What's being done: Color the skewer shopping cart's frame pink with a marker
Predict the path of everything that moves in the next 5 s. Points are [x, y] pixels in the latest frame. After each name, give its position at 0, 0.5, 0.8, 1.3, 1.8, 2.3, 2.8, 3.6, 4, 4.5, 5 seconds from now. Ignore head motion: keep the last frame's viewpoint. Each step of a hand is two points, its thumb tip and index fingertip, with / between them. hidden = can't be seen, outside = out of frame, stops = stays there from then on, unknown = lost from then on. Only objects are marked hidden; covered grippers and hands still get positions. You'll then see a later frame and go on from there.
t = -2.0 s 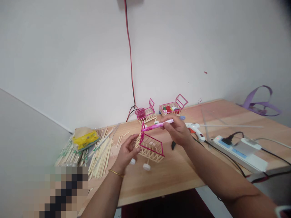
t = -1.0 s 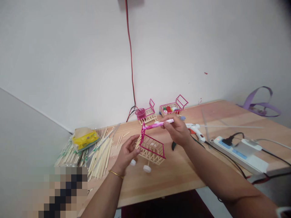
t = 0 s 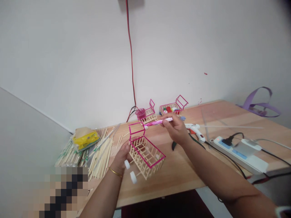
skewer shopping cart with pink rim and white wheels: [145, 156] [142, 158] [145, 161] [149, 163] [143, 144] [144, 139] [144, 138] [144, 139] [145, 139] [145, 140] [144, 147]
left hand: [130, 146]/[139, 139] [129, 145]/[141, 141] [132, 146]/[143, 141] [135, 148]/[144, 143] [134, 146]/[135, 133] [140, 146]/[133, 132] [141, 147]/[133, 131] [141, 146]/[133, 130] [140, 146]/[134, 131] [138, 145]/[132, 130] [134, 147]/[136, 134]

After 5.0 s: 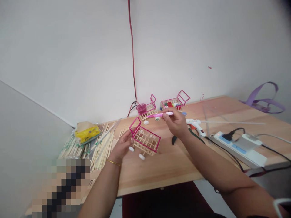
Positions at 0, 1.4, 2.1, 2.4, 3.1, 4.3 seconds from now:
pink and white marker: [161, 114] [158, 116] [158, 118] [158, 118] [158, 120] [154, 121]
left hand: [135, 141]/[137, 129] [128, 131]/[126, 128] [133, 138]/[135, 134] [132, 138]/[135, 134] [133, 138]/[135, 133] [135, 137]/[136, 131]
right hand: [164, 114]/[162, 113] [162, 115]/[161, 115] [162, 118]/[161, 116] [162, 118]/[161, 116] [162, 119]/[161, 117] [158, 121]/[156, 117]

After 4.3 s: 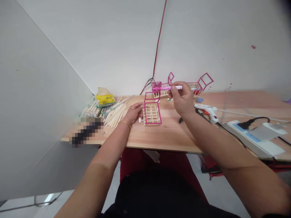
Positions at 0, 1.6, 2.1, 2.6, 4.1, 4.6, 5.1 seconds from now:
pink and white marker: [168, 88] [155, 105] [158, 103] [177, 87] [162, 97] stops
right hand: [172, 86]/[171, 86] [155, 108]/[152, 104] [158, 105]/[155, 102] [177, 91]/[174, 87] [157, 122]/[158, 104] [156, 122]/[157, 106] [156, 121]/[158, 104]

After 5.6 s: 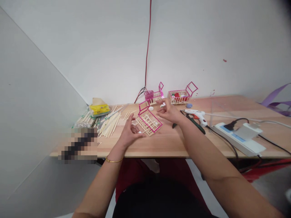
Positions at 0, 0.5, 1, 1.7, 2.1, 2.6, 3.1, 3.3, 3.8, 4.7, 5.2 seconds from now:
skewer shopping cart with pink rim and white wheels: [148, 123] [148, 123] [148, 120] [146, 117] [145, 115] [140, 111] [141, 110] [142, 112] [144, 113] [147, 111] [149, 110]
pink and white marker: [162, 99] [164, 99] [164, 99] [166, 96] [173, 93] [163, 100] [161, 101] [161, 102] [162, 104] hidden hidden
right hand: [157, 114]/[158, 104] [160, 110]/[161, 105] [158, 109]/[160, 105] [161, 105]/[163, 103] [166, 101]/[169, 99] [158, 107]/[160, 105] [155, 112]/[158, 104] [155, 111]/[159, 104] [156, 108]/[160, 104] [156, 108]/[160, 104] unknown

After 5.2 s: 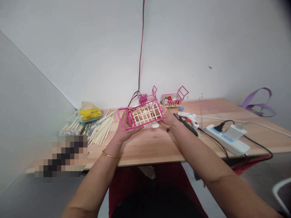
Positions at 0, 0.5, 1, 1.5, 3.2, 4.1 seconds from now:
skewer shopping cart with pink rim and white wheels: [144, 114] [143, 115] [140, 114] [139, 115] stops
pink and white marker: hidden hidden [161, 105] [161, 105] [163, 99] [152, 106]
left hand: [145, 128]/[138, 110] [144, 128]/[135, 110] [141, 125]/[132, 111] [143, 126]/[131, 111] [139, 123]/[129, 112] [141, 124]/[131, 112]

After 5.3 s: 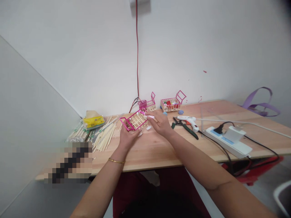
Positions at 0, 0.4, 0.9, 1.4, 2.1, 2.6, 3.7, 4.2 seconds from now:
pink and white marker: [147, 116] [145, 117] [141, 119] [142, 120] [143, 121] [143, 121] [149, 124] [150, 120]
right hand: [148, 118]/[145, 114] [146, 121]/[142, 117] [148, 121]/[143, 118] [148, 122]/[143, 119] [149, 122]/[144, 120] [149, 121]/[144, 120] [153, 121]/[148, 123] [155, 115]/[151, 118]

